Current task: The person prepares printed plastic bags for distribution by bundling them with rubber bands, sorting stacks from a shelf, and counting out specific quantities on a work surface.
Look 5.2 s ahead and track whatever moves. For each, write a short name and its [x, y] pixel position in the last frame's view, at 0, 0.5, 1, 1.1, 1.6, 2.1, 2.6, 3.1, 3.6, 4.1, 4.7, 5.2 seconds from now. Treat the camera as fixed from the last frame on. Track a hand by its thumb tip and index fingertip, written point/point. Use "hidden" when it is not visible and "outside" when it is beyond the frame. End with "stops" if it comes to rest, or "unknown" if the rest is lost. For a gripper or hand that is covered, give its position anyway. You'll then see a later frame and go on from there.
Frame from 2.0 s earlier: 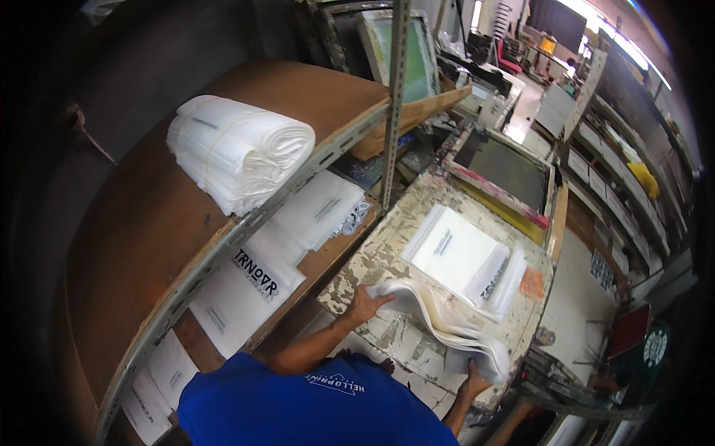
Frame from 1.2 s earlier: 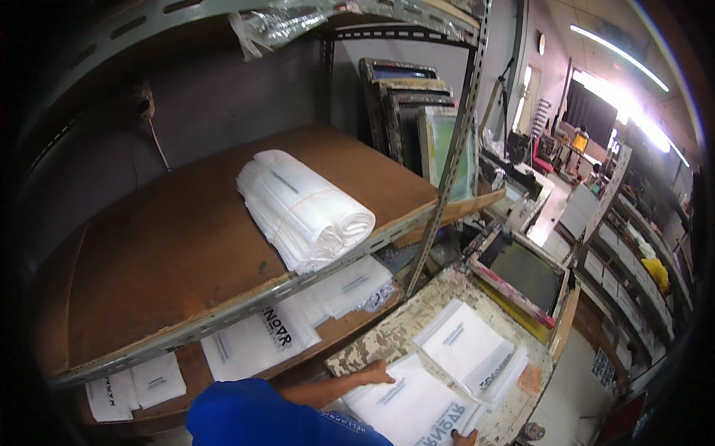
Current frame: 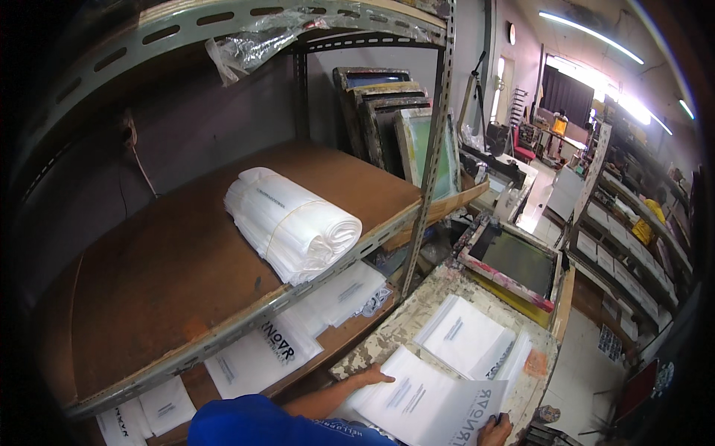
stack of white printed plastic bags: [427, 404] [420, 402] [418, 401] [417, 401] [416, 398] [418, 400] [421, 403] [422, 404] [411, 398] [418, 407] stops
single translucent printed plastic bag: hidden hidden hidden hidden hidden hidden hidden [540, 409] [512, 398] hidden hidden hidden
right hand: [493, 417]/[497, 416] [480, 422]/[486, 419] [469, 420]/[480, 414] [468, 420]/[479, 414] [475, 420]/[478, 419] [475, 424]/[481, 424] [486, 425]/[495, 424] [579, 433]/[588, 432] [556, 418]/[569, 406] [477, 418]/[486, 409] [475, 423]/[482, 419] [466, 426]/[484, 423]

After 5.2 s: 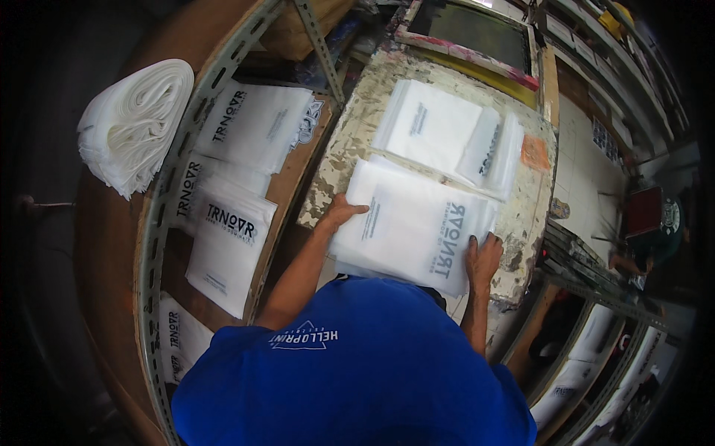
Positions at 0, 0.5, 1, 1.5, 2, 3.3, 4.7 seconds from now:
stack of white printed plastic bags: [411, 226] [412, 224] [416, 226] [438, 203] [439, 205] [416, 226] [426, 229]
left hand: [369, 208]/[361, 200] [376, 212]/[367, 199] [379, 204]/[373, 192] [378, 204]/[373, 185] [380, 198]/[364, 187] [376, 199]/[368, 194] [376, 210]/[371, 204]
right hand: [474, 240]/[492, 234] [463, 239]/[488, 231] [467, 240]/[486, 218] [478, 239]/[506, 227] [461, 232]/[484, 221] [464, 237]/[476, 228] [486, 249]/[503, 243]

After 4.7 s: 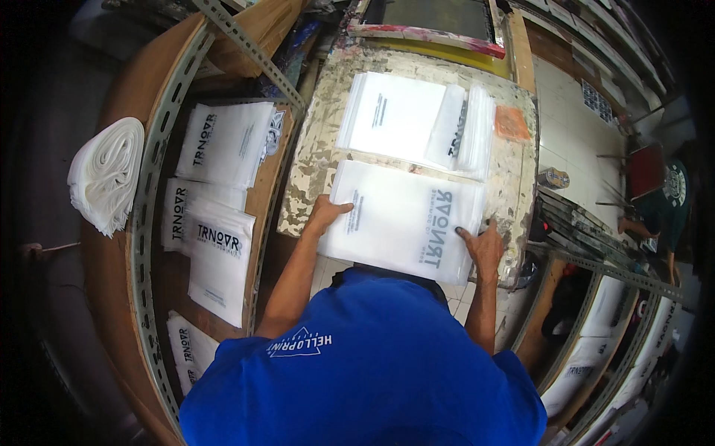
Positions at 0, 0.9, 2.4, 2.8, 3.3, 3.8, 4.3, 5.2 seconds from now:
right hand: [471, 231]/[489, 223] [445, 150]/[455, 133] [450, 148]/[452, 146] [425, 159]/[438, 151] [443, 156]/[445, 143] [456, 149]/[460, 147] [463, 152]/[465, 149] [441, 169]/[458, 147]

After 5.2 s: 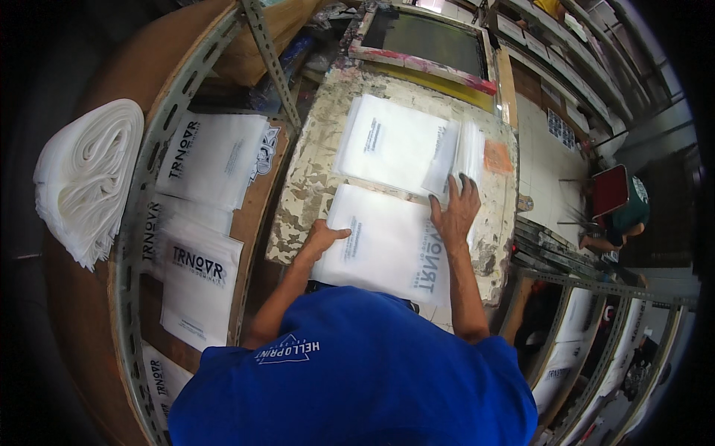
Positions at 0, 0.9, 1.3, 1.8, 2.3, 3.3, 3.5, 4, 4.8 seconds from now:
stack of white printed plastic bags: [389, 242] [396, 245] [407, 228] [411, 140] [408, 150] [408, 147] [407, 149] [406, 150] [413, 147]
left hand: [349, 232]/[343, 228] [348, 232]/[344, 228] [349, 208]/[345, 201] [360, 124]/[344, 122] [361, 132]/[346, 120] [405, 149]/[403, 144] [401, 151]/[398, 145] [391, 144]/[400, 144] [422, 148]/[418, 140]
right hand: [435, 199]/[454, 179] [444, 257]/[452, 248] [466, 250]/[475, 234] [466, 150]/[471, 137] [456, 152]/[461, 141] [417, 146]/[425, 148] [431, 161]/[444, 157] [428, 174]/[443, 162] [458, 169]/[457, 162]

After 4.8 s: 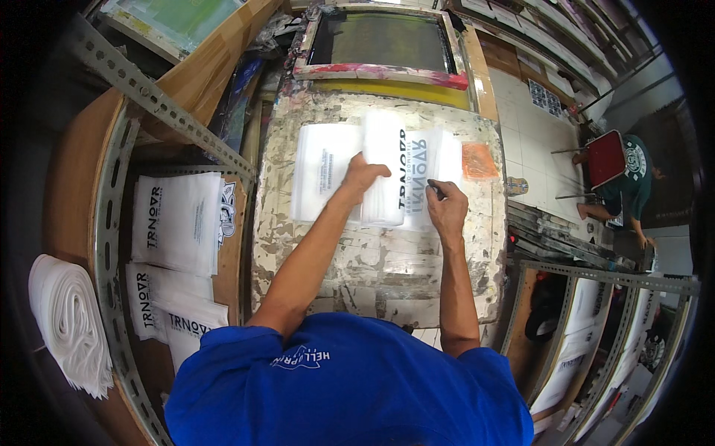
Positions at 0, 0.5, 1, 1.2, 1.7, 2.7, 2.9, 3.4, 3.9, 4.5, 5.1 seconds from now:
left hand: [390, 172]/[385, 162] [404, 151]/[417, 166] [374, 153]/[420, 167] [367, 155]/[422, 167] [393, 158]/[418, 172] [326, 175]/[292, 174] [334, 175]/[305, 177] [338, 173]/[312, 166] [342, 176]/[318, 160] [382, 173]/[344, 149] [340, 177]/[328, 172]
right hand: [434, 189]/[432, 181] [423, 181]/[442, 165] [410, 178]/[412, 162] [409, 177]/[414, 164] [410, 190]/[421, 167] [422, 189]/[442, 147] [422, 190]/[447, 152] stops

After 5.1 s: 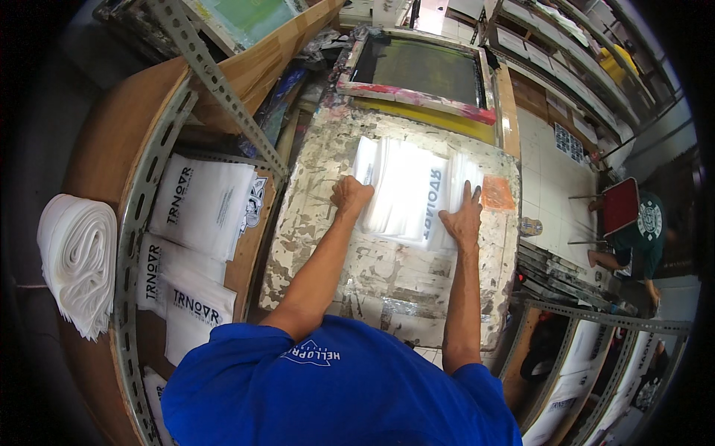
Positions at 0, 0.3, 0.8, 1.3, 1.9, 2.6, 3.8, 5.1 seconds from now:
stack of white printed plastic bags: [413, 193] [413, 192] [416, 192] [423, 197] [427, 198] [428, 197] [399, 225] [401, 227]
left hand: [366, 191]/[355, 185] [367, 191]/[357, 180] [372, 185]/[364, 181] [389, 180]/[382, 175] [397, 189]/[386, 190] [399, 191]/[389, 188] [374, 247]/[350, 228] [377, 275]/[361, 236]
right hand: [445, 216]/[470, 182] [444, 216]/[470, 182] [444, 217]/[470, 182] [444, 214]/[482, 187] [444, 212]/[485, 205] [445, 208]/[483, 200] [387, 269]/[437, 233] [373, 267]/[428, 237]

